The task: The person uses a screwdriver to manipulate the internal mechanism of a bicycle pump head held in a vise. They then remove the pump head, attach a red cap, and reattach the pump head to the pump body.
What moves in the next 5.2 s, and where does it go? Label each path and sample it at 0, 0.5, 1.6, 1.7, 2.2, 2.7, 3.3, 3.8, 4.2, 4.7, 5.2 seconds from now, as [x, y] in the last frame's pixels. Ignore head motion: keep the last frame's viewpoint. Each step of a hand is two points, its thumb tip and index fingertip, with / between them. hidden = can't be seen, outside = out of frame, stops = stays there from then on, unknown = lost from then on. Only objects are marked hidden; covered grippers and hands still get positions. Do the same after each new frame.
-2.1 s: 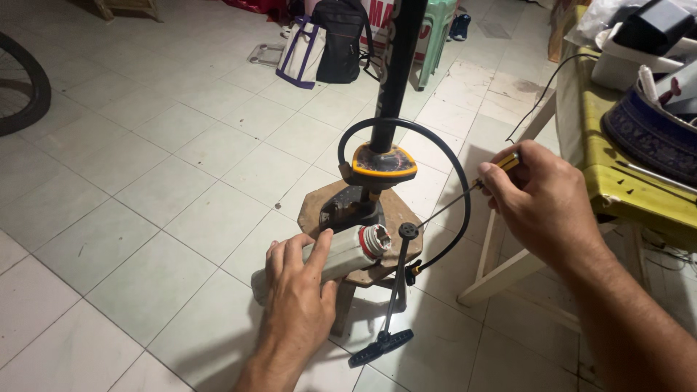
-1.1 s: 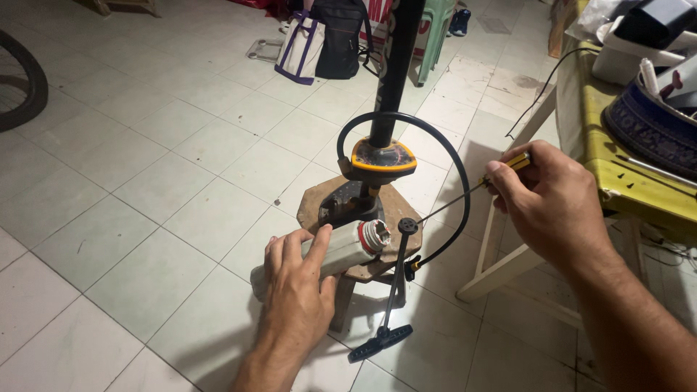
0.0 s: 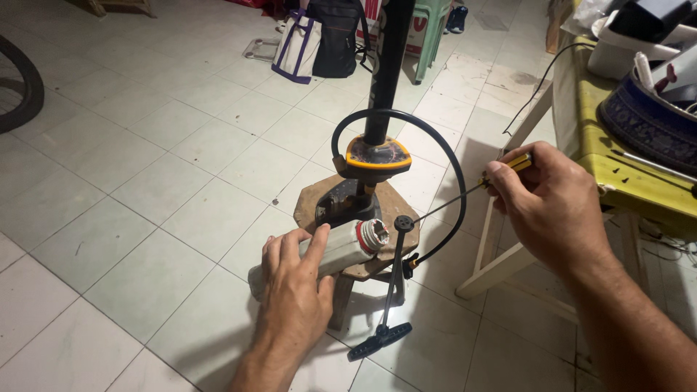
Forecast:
grey plastic oil bottle: [329, 250] [328, 251] [324, 250] [323, 250] [323, 249] [322, 248] [321, 249] [321, 250] [322, 253] [331, 260] [340, 268]
yellow-handled screwdriver: [485, 183] [484, 183] [464, 185] [453, 181] [430, 173] [404, 174] [416, 167] [458, 171] [509, 172] [492, 221] [518, 238]
left hand: [330, 282]/[322, 227] [329, 283]/[324, 225] [325, 283]/[319, 224] [326, 282]/[318, 225] [324, 283]/[316, 224] [323, 282]/[315, 223] [323, 279]/[313, 226] [321, 284]/[315, 224] [318, 286]/[315, 228] [325, 292]/[323, 232] [334, 300]/[330, 241]
right hand: [497, 169]/[500, 174] [496, 169]/[499, 174] [474, 174]/[481, 177] [462, 170]/[472, 174] [433, 156]/[446, 159] [403, 159]/[419, 162] [418, 148]/[432, 150] [461, 153]/[478, 164] [535, 152]/[531, 159] [521, 216]/[515, 210] [562, 230]/[544, 232]

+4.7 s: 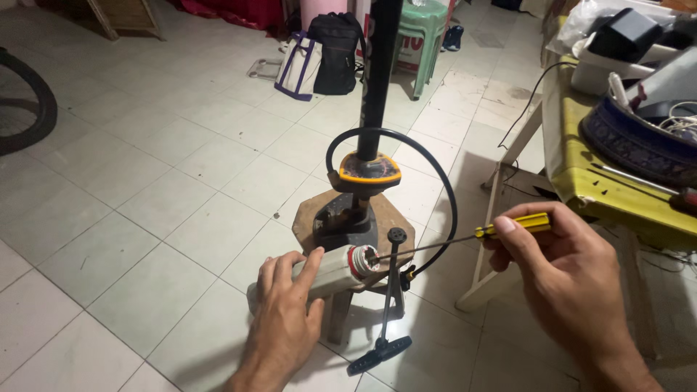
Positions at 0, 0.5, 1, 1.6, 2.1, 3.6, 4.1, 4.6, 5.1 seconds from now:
grey plastic oil bottle: [326, 274] [335, 282] [324, 286] [320, 295] [326, 292] [330, 291] [332, 286] stops
yellow-handled screwdriver: [477, 234] [507, 250] [509, 251] [507, 257] [489, 271] [483, 280] [517, 257] [498, 246] [490, 250]
left hand: [320, 306]/[318, 247] [329, 313]/[325, 255] [324, 308]/[304, 258] [314, 323]/[301, 269] [319, 326]/[320, 264] [323, 324]/[326, 263] [327, 319]/[323, 259] [331, 316]/[326, 257] [334, 317]/[326, 258]
right hand: [503, 230]/[499, 223] [548, 242]/[531, 244] [554, 246]/[533, 247] [548, 248]/[528, 251] [524, 265]/[511, 261] [517, 279]/[510, 273] [552, 255]/[544, 252] [528, 241]/[519, 241] [519, 245]/[510, 246]

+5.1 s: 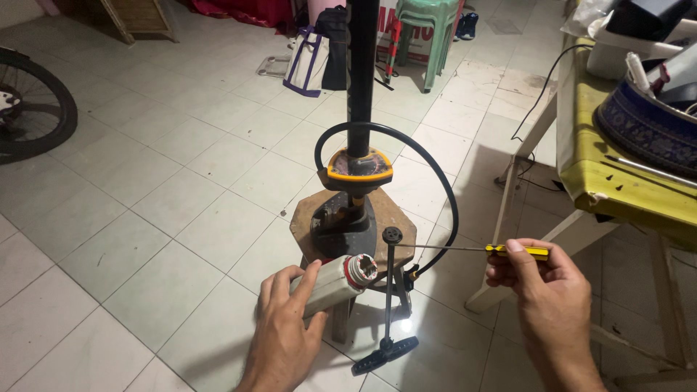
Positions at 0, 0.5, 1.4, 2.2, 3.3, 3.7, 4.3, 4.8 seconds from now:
yellow-handled screwdriver: [486, 249] [479, 246] [484, 248] [488, 249] [500, 251] [502, 258] [495, 264] [486, 265]
right hand: [516, 245]/[507, 245] [510, 245]/[500, 245] [514, 249]/[505, 248] [518, 249]/[511, 250] [531, 254]/[524, 252] [534, 260]/[523, 261] [525, 266]/[517, 268] [514, 265]/[506, 267]

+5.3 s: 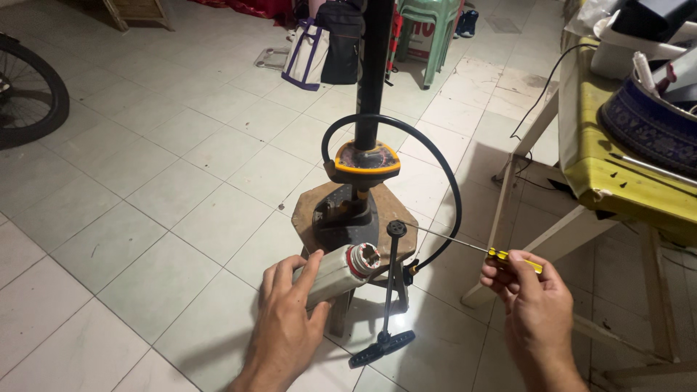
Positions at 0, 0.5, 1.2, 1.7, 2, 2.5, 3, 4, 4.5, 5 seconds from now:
right hand: [518, 254]/[511, 253] [515, 256]/[507, 254] [513, 266]/[499, 260] [509, 268]/[500, 262] [510, 269]/[501, 263] [511, 268]/[503, 262] [512, 269]/[502, 261] [511, 265]/[500, 260] [515, 259]/[505, 255] [514, 253]/[501, 254]

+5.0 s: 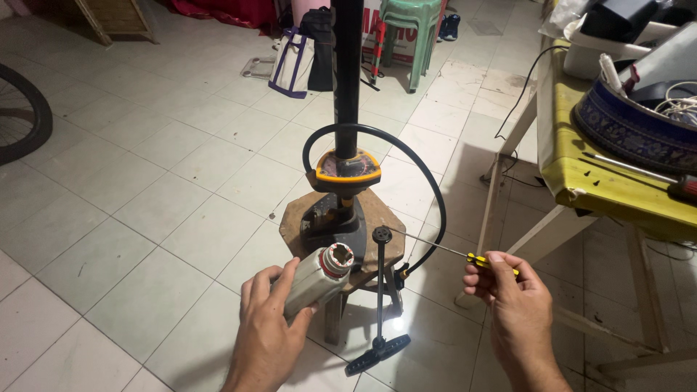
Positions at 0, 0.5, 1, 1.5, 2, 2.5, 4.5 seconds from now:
grey plastic oil bottle: [311, 283] [310, 281] [314, 281] [320, 282] [326, 278] [328, 275] [322, 277]
yellow-handled screwdriver: [468, 257] [467, 252] [459, 256] [436, 262] [439, 259] [447, 260] [446, 264]
left hand: [311, 313]/[295, 255] [311, 310]/[291, 255] [314, 308]/[293, 253] [321, 312]/[301, 255] [324, 307]/[308, 251] [326, 307]/[310, 252] [322, 309]/[304, 252]
right hand: [497, 257]/[485, 257] [502, 248]/[481, 259] [485, 256]/[473, 263] [461, 264]/[449, 269] [465, 259]/[451, 270] [472, 261]/[458, 268] [468, 264]/[457, 270]

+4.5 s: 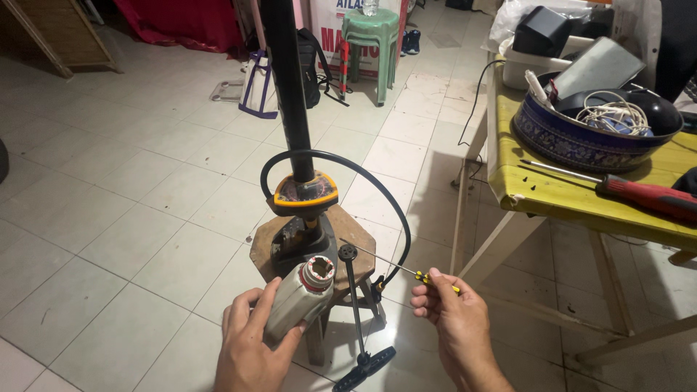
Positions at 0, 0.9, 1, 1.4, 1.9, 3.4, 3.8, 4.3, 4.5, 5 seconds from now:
grey plastic oil bottle: [296, 299] [293, 300] [293, 301] [295, 299] [298, 301] [287, 299] [283, 297] [296, 302] [304, 301] [385, 267]
yellow-handled screwdriver: [416, 274] [420, 274] [421, 275] [422, 273] [421, 271] [415, 274] [430, 273] [438, 268] [440, 269] [532, 234]
left hand: [298, 331]/[277, 276] [294, 329]/[273, 276] [295, 330]/[274, 275] [296, 330]/[276, 275] [294, 333]/[281, 279] [291, 326]/[268, 274] [288, 326]/[262, 278] [295, 334]/[274, 280] [303, 336]/[287, 276] [381, 298]/[364, 237]
right hand: [435, 273]/[427, 279] [439, 271]/[432, 279] [439, 271]/[432, 279] [440, 271]/[432, 279] [440, 268]/[433, 276] [432, 268]/[427, 273] [452, 271]/[442, 271] [453, 285]/[433, 272] [454, 281]/[440, 273] [543, 247]/[531, 234]

